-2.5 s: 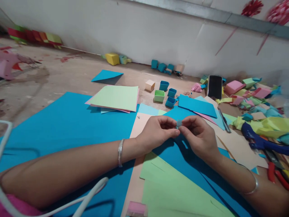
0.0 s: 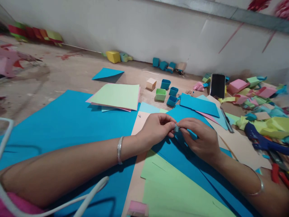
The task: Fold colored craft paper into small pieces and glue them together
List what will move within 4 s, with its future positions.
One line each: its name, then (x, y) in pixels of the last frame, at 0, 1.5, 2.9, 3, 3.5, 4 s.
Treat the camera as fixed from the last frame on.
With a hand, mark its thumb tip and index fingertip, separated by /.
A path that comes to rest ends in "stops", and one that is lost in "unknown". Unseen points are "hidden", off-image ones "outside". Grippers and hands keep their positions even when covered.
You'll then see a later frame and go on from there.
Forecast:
small light blue folded paper strip: (177, 128) (181, 129) (183, 122) (183, 122) (178, 124) (181, 125)
left hand: (177, 123)/(178, 126) (181, 131)/(182, 132) (182, 118)/(179, 118) (184, 129)/(185, 115) (175, 126)/(180, 123) (179, 124)/(179, 113)
right hand: (183, 130)/(175, 128) (180, 131)/(183, 139) (184, 124)/(183, 132) (184, 124)/(185, 135) (181, 129)/(179, 120) (183, 126)/(181, 122)

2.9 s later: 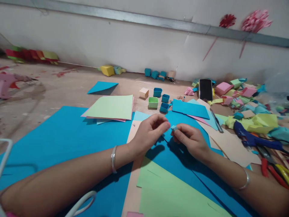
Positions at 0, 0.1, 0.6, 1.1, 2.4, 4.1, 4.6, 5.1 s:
small light blue folded paper strip: (173, 128) (173, 128) (170, 130) (172, 131) (176, 139) (176, 139) (166, 132) (163, 131)
dark blue hot glue gun: (249, 136) (249, 136) (249, 136) (249, 136) (249, 134) (288, 141) (235, 106) (210, 120)
crumpled yellow paper: (254, 124) (254, 124) (254, 124) (254, 124) (254, 124) (197, 152) (187, 148) (182, 150)
left hand: (171, 124)/(169, 125) (174, 135)/(175, 121) (167, 132)/(171, 129) (169, 130)/(170, 120) (177, 141)/(175, 140) (179, 135)/(175, 137) (171, 127)/(168, 126) (169, 126)/(165, 123)
right hand: (174, 130)/(175, 137) (173, 130)/(177, 140) (172, 134)/(170, 127) (174, 131)/(171, 128) (271, 140)/(258, 126) (261, 160)/(242, 148) (234, 123)/(232, 133) (212, 137)/(207, 143)

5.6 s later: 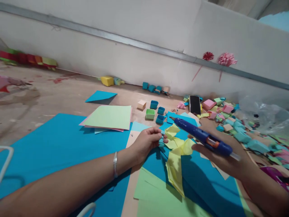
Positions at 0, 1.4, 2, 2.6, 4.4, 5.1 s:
small light blue folded paper strip: (162, 142) (157, 134) (157, 133) (157, 134) (147, 124) (155, 118)
dark blue hot glue gun: (202, 136) (183, 138) (183, 138) (183, 139) (182, 161) (182, 161)
crumpled yellow paper: (177, 156) (165, 163) stops
left hand: (165, 136)/(162, 134) (159, 130)/(158, 129) (158, 130)/(158, 128) (159, 131)/(159, 130) (151, 117)/(146, 118) (156, 118)/(155, 118)
right hand: (194, 146)/(192, 136) (178, 141)/(183, 144) stops

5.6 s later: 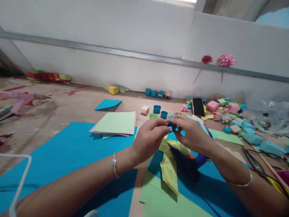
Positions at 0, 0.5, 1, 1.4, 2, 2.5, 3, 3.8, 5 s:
small light blue folded paper strip: (170, 128) (168, 133) hidden hidden hidden hidden hidden hidden (160, 126)
small blue open paper box: (174, 126) (170, 129) (169, 130) (170, 126) (168, 128) (170, 130) (171, 130) (172, 128) (168, 127)
left hand: (167, 132)/(171, 132) (167, 131)/(169, 134) (168, 136)/(169, 139) (167, 139)/(170, 136) (164, 141)/(167, 140) (168, 144)/(168, 145) (167, 133)/(164, 131) (171, 135)/(167, 128) (164, 128)/(160, 125)
right hand: (178, 131)/(165, 123) (167, 138)/(162, 126) (172, 132)/(164, 124) (173, 130)/(164, 120) (171, 132)/(164, 122) (171, 132)/(164, 122) (171, 131)/(166, 121) (171, 130)/(167, 123) (165, 131)/(159, 122)

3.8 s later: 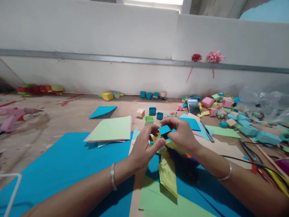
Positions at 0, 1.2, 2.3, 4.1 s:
small light blue folded paper strip: hidden (154, 129) (142, 124) hidden
dark blue hot glue gun: (184, 163) (184, 163) (184, 163) (262, 113)
small blue open paper box: (165, 130) (161, 129) (149, 128) hidden
left hand: (165, 137)/(162, 130) (158, 130)/(155, 127) (150, 125)/(147, 124) unknown
right hand: (166, 131)/(161, 125) (159, 133)/(153, 125) (175, 139)/(171, 145) (253, 139)/(247, 134)

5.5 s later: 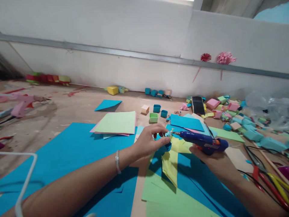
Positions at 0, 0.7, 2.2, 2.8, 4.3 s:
small light blue folded paper strip: (168, 134) (168, 134) (168, 136) (168, 137) (164, 120)
dark blue hot glue gun: (203, 142) (202, 143) (203, 147) (204, 147) (186, 160)
small blue open paper box: (168, 145) (167, 146) (167, 147) (167, 148) (171, 130)
left hand: (171, 139)/(171, 138) (171, 139)/(171, 138) (170, 141)/(172, 139) (171, 141)/(172, 139) (167, 126)/(170, 119)
right hand: (192, 147)/(194, 146) (192, 147)/(193, 146) (196, 147)/(199, 152) (196, 147)/(201, 152) (180, 139)/(175, 114)

